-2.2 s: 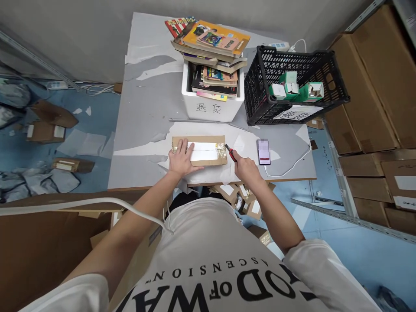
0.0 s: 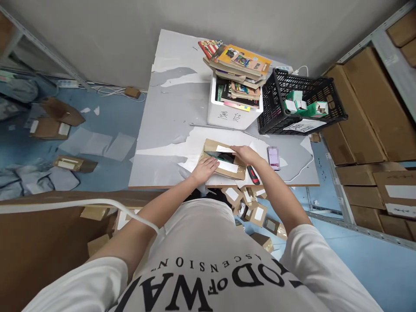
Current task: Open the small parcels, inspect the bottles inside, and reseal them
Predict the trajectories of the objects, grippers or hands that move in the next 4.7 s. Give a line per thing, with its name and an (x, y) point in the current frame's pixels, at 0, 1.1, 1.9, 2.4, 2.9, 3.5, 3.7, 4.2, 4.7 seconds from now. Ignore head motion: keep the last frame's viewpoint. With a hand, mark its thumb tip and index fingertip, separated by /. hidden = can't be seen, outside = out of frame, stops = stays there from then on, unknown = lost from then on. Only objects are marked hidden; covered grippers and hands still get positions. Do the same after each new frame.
brown cardboard parcel box: (223, 160) (225, 156) (226, 162) (226, 164) (231, 157) (231, 157) (231, 157) (226, 165) (226, 164)
crumpled white paper: hidden hidden hidden (231, 158) (225, 158) (223, 159) (223, 153) (174, 134) (168, 158)
left hand: (216, 173)/(221, 165) (203, 169)/(208, 149) (222, 171)/(219, 170) (214, 172)/(207, 155) (218, 162)/(215, 153) (223, 157)/(224, 156) (229, 157)/(228, 154) (182, 136)/(178, 133) (172, 145)/(170, 143)
right hand: (234, 154)/(229, 150) (224, 175)/(227, 170) (230, 168)/(228, 170) (243, 173)/(245, 162) (225, 157)/(230, 159) (224, 160)/(220, 157) (224, 155)/(221, 154) (228, 156)/(227, 143) (204, 174)/(201, 168)

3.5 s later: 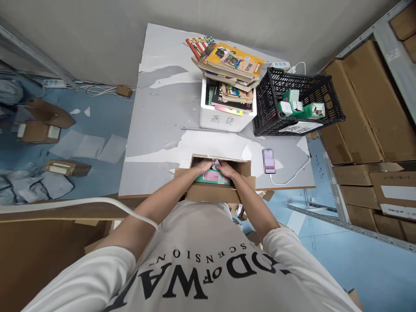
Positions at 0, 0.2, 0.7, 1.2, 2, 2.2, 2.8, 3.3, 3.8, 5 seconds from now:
brown cardboard parcel box: (216, 178) (216, 178) (216, 175) (219, 170) (211, 160) (216, 144) (213, 134) stops
crumpled white paper: (216, 164) (216, 159) (161, 143) (159, 165) stops
green and white product box: (213, 177) (213, 177) (213, 177) (212, 178) (214, 164) (239, 164) (214, 179) (214, 180) (213, 178) (215, 176)
left hand: (216, 163)/(217, 161) (221, 165)/(221, 161) (168, 147)/(164, 143) (159, 154)/(158, 151) (195, 170)/(200, 173) (197, 153)/(203, 156) (193, 156)/(199, 140) (214, 187)/(216, 169) (215, 184)/(214, 169) (214, 182)/(213, 166)
right hand: (217, 166)/(214, 161) (216, 162)/(214, 160) (219, 165)/(218, 150) (197, 181)/(194, 174) (223, 162)/(222, 148) (256, 164)/(269, 148) (217, 183)/(218, 173) (218, 187)/(217, 176) (217, 182)/(217, 175) (231, 179)/(218, 168)

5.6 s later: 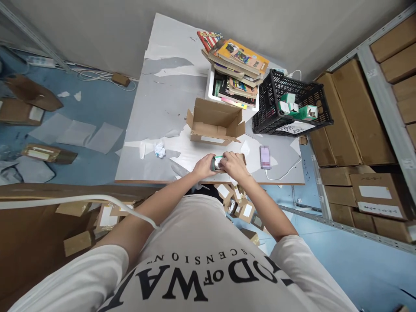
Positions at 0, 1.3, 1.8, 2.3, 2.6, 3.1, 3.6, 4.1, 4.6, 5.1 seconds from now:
light blue bottle: hidden (219, 166) (233, 157) (244, 141) (241, 143) (240, 149) (246, 147) (243, 139) (246, 144) (253, 141)
left hand: (217, 172)/(216, 157) (218, 171)/(216, 162) (218, 171)/(214, 157) (231, 178)/(215, 142) (228, 168)/(225, 154) (235, 175)/(229, 157) (230, 162)/(234, 157) (237, 167)/(224, 152) (226, 156)/(239, 161) (232, 159)/(231, 158)
right hand: (222, 165)/(223, 164) (223, 168)/(219, 159) (240, 161)/(237, 150) (261, 117)/(261, 115) (284, 111)/(256, 113) (264, 121)/(252, 120) (277, 118)/(258, 114) (269, 116)/(259, 111) (274, 123)/(266, 118) (280, 125)/(271, 117)

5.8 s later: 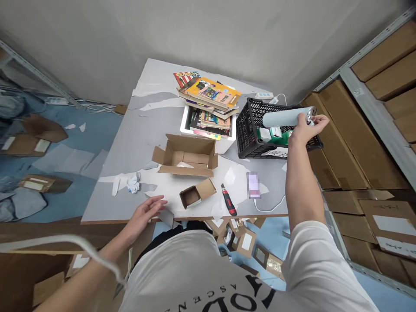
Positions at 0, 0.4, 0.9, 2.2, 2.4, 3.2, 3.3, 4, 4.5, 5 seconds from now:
green and white product box: (192, 196) (192, 196) (188, 196) (185, 197) (187, 198) (193, 200) (192, 198) (189, 198) (189, 195) (306, 110)
light blue bottle: (288, 117) (282, 113) (215, 183) (188, 200) (188, 199) hidden hidden hidden hidden hidden
left hand: (163, 202)/(165, 198) (188, 216)/(170, 189) (201, 208)/(182, 180) (195, 208)/(183, 176) (194, 210)/(184, 177) (193, 212)/(193, 193) (193, 210)/(192, 192) (192, 209)/(188, 181) (188, 213)/(179, 183) (171, 209)/(166, 196)
right hand: (300, 117)/(315, 120) (293, 117)/(305, 121) (224, 195)/(234, 177) (190, 211)/(187, 197) (191, 209)/(187, 200) (217, 204)/(226, 190) (207, 204)/(219, 186) (187, 210)/(182, 199) (189, 206)/(183, 195) (318, 109)/(343, 92)

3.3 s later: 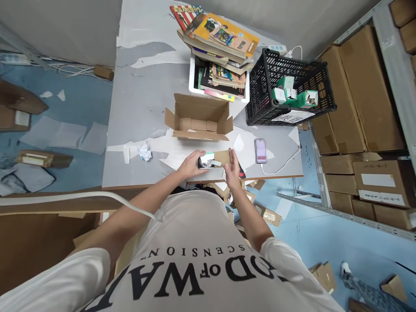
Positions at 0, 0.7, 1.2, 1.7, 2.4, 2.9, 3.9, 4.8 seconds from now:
crumpled white paper: (145, 153) (145, 153) (145, 153) (145, 153) (145, 153) (145, 153) (145, 152) (188, 175)
green and white product box: (209, 160) (205, 161) (203, 159) (345, 53) (275, 88) (275, 85) stops
left hand: (209, 172)/(207, 156) (208, 171)/(202, 146) (203, 176)/(192, 149) (187, 172)/(179, 161) (176, 190)/(170, 185) (178, 181)/(173, 176) (148, 153)/(147, 151) (160, 153)/(190, 166)
right hand: (226, 165)/(233, 149) (204, 172)/(198, 163) (205, 168)/(198, 158) (362, 50)/(399, 24) (268, 81)/(274, 79) (275, 87)/(277, 85) (236, 199)/(240, 189) (184, 179)/(181, 170)

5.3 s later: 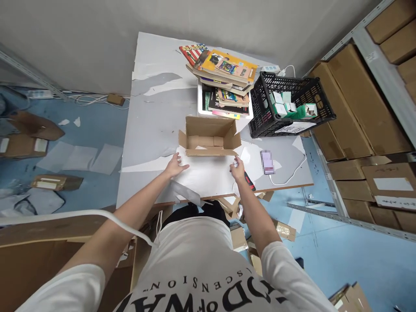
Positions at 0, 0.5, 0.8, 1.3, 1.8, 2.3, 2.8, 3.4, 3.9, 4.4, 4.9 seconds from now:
brown cardboard parcel box: (209, 138) (208, 157) (204, 160) (204, 161) (205, 169) (205, 165) (196, 168) stops
red and black utility knife: (249, 180) (249, 180) (249, 180) (249, 180) (249, 180) (249, 180) (249, 180) (250, 177) (250, 174) (190, 170) (183, 169)
crumpled white paper: (235, 163) (233, 170) (233, 170) (236, 182) (235, 182) (232, 170) (224, 170) (233, 162) (233, 165) hidden hidden
left hand: (191, 166)/(180, 154) (183, 168)/(181, 162) (181, 165)/(181, 166) (176, 181)/(175, 172) (183, 181)/(177, 175) (193, 171)/(180, 165) (185, 174)/(170, 170) (188, 176)/(190, 175) (194, 184)/(192, 175) (197, 186)/(193, 174) (196, 187)/(194, 174)
right hand: (231, 165)/(233, 157) (230, 165)/(229, 165) (227, 164)/(225, 166) (233, 181)/(232, 175) (231, 175)/(233, 183) (230, 159)/(233, 168) (222, 160)/(222, 169) (235, 169)/(238, 162) (252, 181)/(252, 176) (209, 173)/(195, 163) (205, 169)/(185, 165)

